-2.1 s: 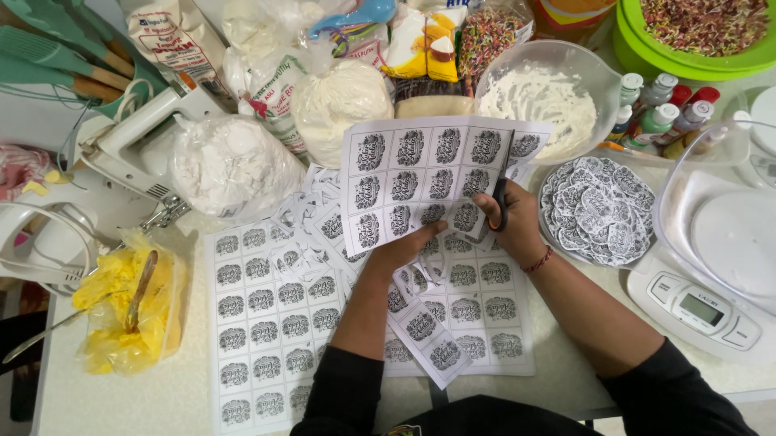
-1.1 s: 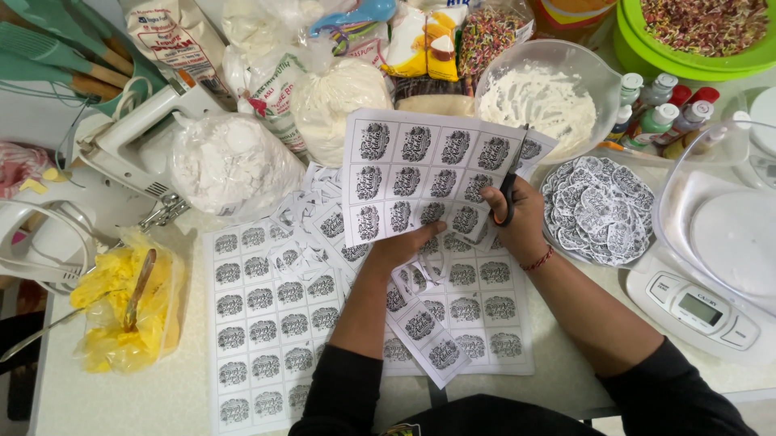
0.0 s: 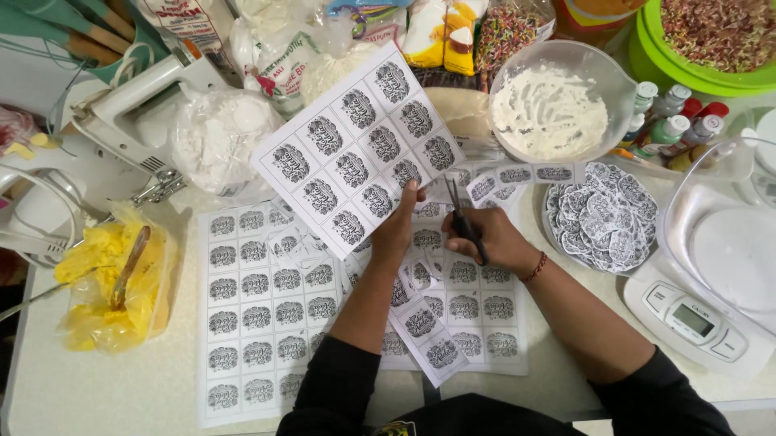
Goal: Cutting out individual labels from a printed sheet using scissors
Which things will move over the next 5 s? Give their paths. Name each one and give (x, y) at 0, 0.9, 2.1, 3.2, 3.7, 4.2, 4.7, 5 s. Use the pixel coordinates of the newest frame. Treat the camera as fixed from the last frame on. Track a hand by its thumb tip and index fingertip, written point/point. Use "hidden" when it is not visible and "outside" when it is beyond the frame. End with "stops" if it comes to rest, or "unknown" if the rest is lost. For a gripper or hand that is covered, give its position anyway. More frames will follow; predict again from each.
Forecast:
black-handled scissors: (462, 223) (462, 220) (459, 216) (462, 211) (463, 210) (466, 210) (471, 208) (471, 207)
printed label sheet: (358, 148) (383, 152) (381, 148) (395, 147) (402, 149) (411, 149) (422, 155) (422, 153)
left hand: (417, 191)/(428, 204) (423, 205)/(431, 210) (422, 205)/(423, 209) (429, 210)/(433, 215) (438, 203)/(439, 198) (431, 208)/(430, 195) (443, 207)/(445, 197) (449, 206)/(455, 196)
right hand: (441, 242)/(446, 234) (443, 240)/(455, 238) (440, 241)/(451, 233) (444, 234)/(453, 229) (442, 231)/(451, 227) (444, 230)/(461, 230) stops

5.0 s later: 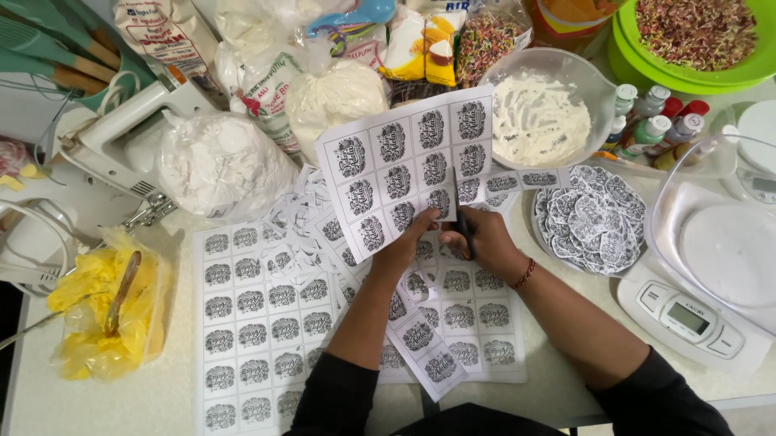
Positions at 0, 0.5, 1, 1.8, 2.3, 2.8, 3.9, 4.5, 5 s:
black-handled scissors: (461, 218) (460, 217) (465, 214) (469, 210) (484, 204) (484, 203) (485, 200) stops
printed label sheet: (407, 168) (405, 168) (417, 171) (423, 174) (446, 158) (452, 152) (448, 167) (451, 169) (454, 175)
left hand: (436, 220)/(443, 208) (437, 220)/(442, 206) (439, 220)/(446, 209) (430, 231)/(441, 215) (416, 228)/(416, 237) (397, 196)/(401, 199) (389, 205)/(390, 202) stops
right hand: (436, 238)/(457, 243) (435, 234)/(454, 236) (439, 232)/(461, 237) (443, 222)/(461, 232) (453, 217)/(465, 223) (449, 213)/(461, 221) (459, 208)/(476, 223) stops

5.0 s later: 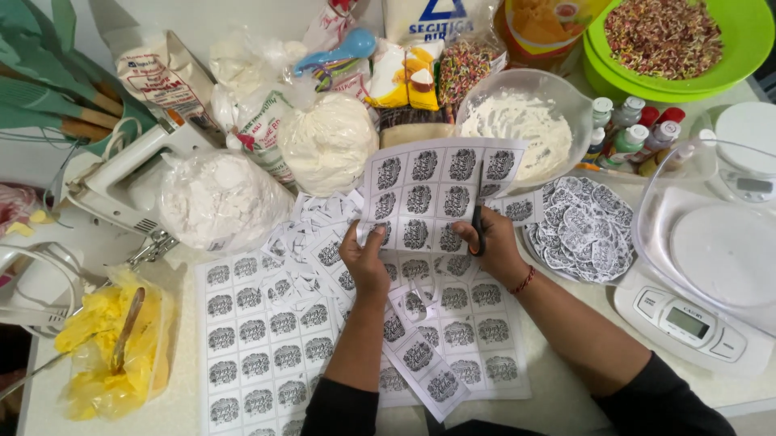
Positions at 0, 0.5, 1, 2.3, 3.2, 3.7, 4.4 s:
black-handled scissors: (478, 216) (480, 213) (479, 214) (482, 212) (478, 213) (442, 245) (445, 241)
printed label sheet: (439, 196) (439, 199) (437, 200) (433, 207) (389, 171) (367, 165) (386, 166)
left hand: (382, 231)/(384, 225) (383, 233)/(383, 226) (384, 232)/(384, 227) (383, 231)/(384, 225) (375, 228)/(368, 219) (376, 225)/(363, 218) (386, 226)/(372, 215)
right hand: (450, 224)/(466, 236) (452, 220)/(466, 236) (453, 221)/(469, 234) (458, 221)/(470, 236) (454, 223)/(456, 231) (427, 272)/(436, 266) (429, 261)/(436, 263)

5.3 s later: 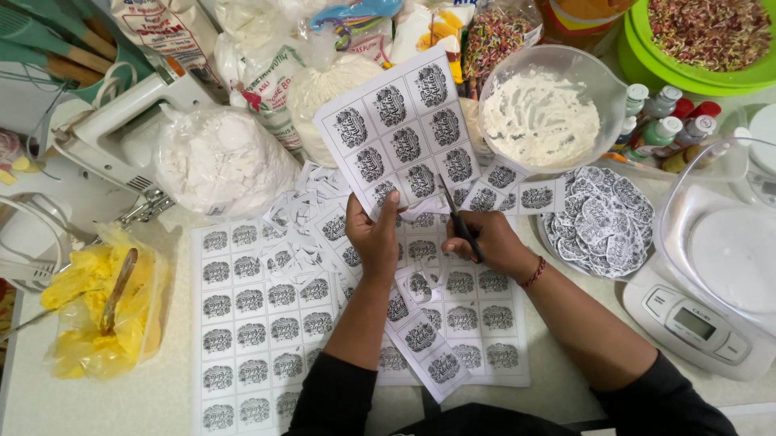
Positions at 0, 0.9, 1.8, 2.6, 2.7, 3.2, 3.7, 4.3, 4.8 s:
printed label sheet: (400, 137) (412, 142) (427, 148) (433, 153) (431, 152) (431, 170) (431, 170) (437, 177) (435, 177)
left hand: (395, 200)/(381, 190) (403, 203)/(392, 193) (410, 201)/(400, 192) (418, 208)/(411, 204) (415, 208)/(408, 206) (410, 204)/(408, 209) (411, 203)/(409, 215) (407, 198)/(411, 213) (406, 198)/(409, 218)
right hand: (442, 246)/(452, 246) (443, 243)/(451, 241) (441, 236)/(452, 239) (444, 232)/(458, 236) (444, 235)/(458, 237) (439, 240)/(461, 242) stops

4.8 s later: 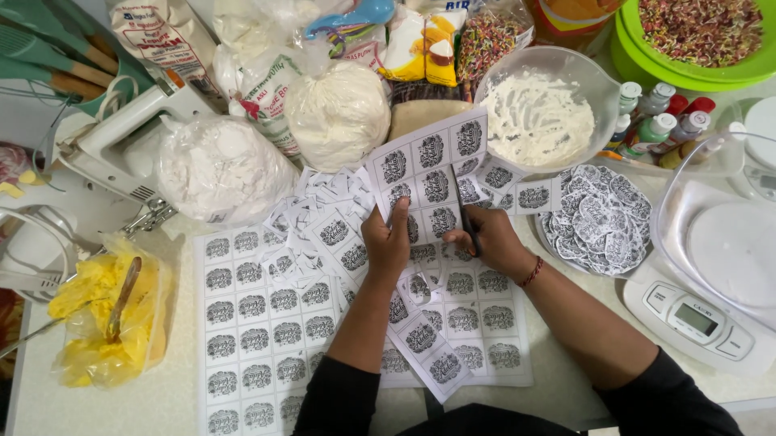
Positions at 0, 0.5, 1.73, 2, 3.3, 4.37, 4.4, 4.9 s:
black-handled scissors: (464, 216) (470, 217) (476, 213) (480, 212) (480, 209) (448, 241) stops
printed label sheet: (432, 179) (440, 187) (448, 192) (453, 195) (407, 173) (369, 159) (373, 160) (397, 162)
left hand: (403, 201)/(406, 221) (411, 200)/(413, 224) (418, 206)/(417, 232) (424, 205)/(423, 233) (403, 208)/(403, 215) (391, 203)/(353, 193) (395, 202)/(356, 191) (404, 209)/(369, 194)
right hand: (442, 237)/(464, 240) (448, 230)/(469, 237) (449, 225)/(470, 234) (457, 221)/(476, 233) (451, 220)/(458, 225) (431, 274)/(450, 265) stops

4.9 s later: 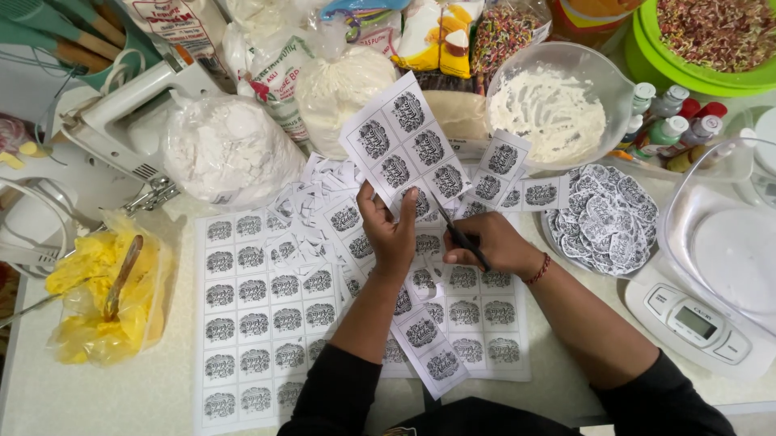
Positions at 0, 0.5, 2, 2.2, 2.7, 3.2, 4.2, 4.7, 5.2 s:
printed label sheet: (406, 151) (401, 150) (414, 160) (412, 163) (419, 172) (412, 181) (430, 190) (426, 188) (429, 198)
left hand: (411, 200)/(377, 183) (409, 197)/(373, 181) (420, 205)/(409, 193) (415, 199)/(411, 201) (424, 203)/(419, 209) (406, 196)/(404, 205) (432, 210)/(429, 214) (430, 208)/(428, 208) (428, 200)/(424, 202)
right hand: (437, 264)/(453, 257) (437, 259)/(455, 254) (439, 250)/(449, 242) (438, 251)/(450, 243) (437, 250)/(446, 243) (441, 257)/(453, 249) (442, 256)/(466, 250) stops

